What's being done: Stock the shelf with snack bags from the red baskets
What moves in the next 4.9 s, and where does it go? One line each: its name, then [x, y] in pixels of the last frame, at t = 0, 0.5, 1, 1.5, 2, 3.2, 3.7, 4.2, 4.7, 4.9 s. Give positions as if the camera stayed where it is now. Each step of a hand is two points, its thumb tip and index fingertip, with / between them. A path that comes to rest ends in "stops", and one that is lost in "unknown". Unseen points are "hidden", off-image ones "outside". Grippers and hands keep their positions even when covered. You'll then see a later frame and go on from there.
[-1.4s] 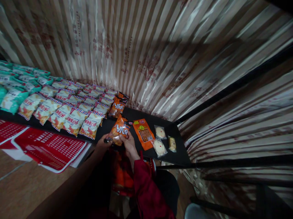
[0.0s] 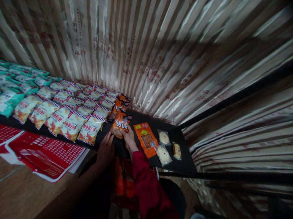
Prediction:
orange snack bag with white lettering: [119, 125] [119, 120] [118, 117] [118, 117] [118, 116] stops
left hand: [112, 145]/[114, 136] [112, 140]/[113, 131] [112, 136]/[112, 128] [111, 135]/[112, 127] [116, 129]/[117, 119] [117, 127]/[117, 118] stops
right hand: [120, 130]/[123, 125] [118, 125]/[122, 121] [118, 123]/[122, 117] [118, 122]/[120, 116] [118, 122]/[120, 116] [123, 119]/[122, 117] [123, 119]/[122, 117] [123, 118]/[122, 117] [121, 119]/[122, 119] [120, 119]/[121, 119]

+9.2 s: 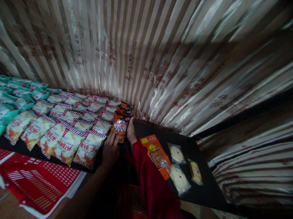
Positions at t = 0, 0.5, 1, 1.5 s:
left hand: [115, 145]/[119, 135] [115, 145]/[120, 135] [116, 144]/[119, 135] [118, 149]/[124, 140]

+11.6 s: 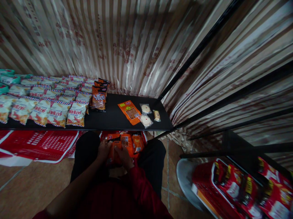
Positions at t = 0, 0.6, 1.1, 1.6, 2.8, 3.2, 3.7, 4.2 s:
left hand: [110, 141]/[110, 143] [111, 147]/[113, 147] [111, 147]/[112, 147] [111, 146]/[113, 148] [114, 145]/[114, 148] [115, 145]/[114, 146] [113, 146]/[113, 146] [112, 146]/[112, 144]

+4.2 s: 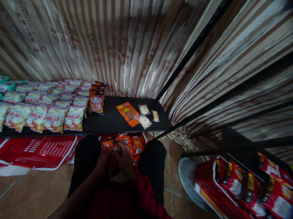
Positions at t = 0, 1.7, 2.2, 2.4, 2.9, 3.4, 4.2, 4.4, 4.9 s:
orange snack bag with white lettering: [114, 158] [114, 155] [111, 155] [110, 154] [110, 154] [111, 154] [111, 148] [110, 148] [107, 143]
right hand: [117, 152]/[118, 144] [113, 162]/[115, 149] [112, 165]/[112, 151] [112, 165]/[112, 149] [112, 157]/[112, 146] [113, 147]/[112, 147] [115, 142]/[114, 144] [114, 141]/[114, 144] [110, 138]/[109, 139]

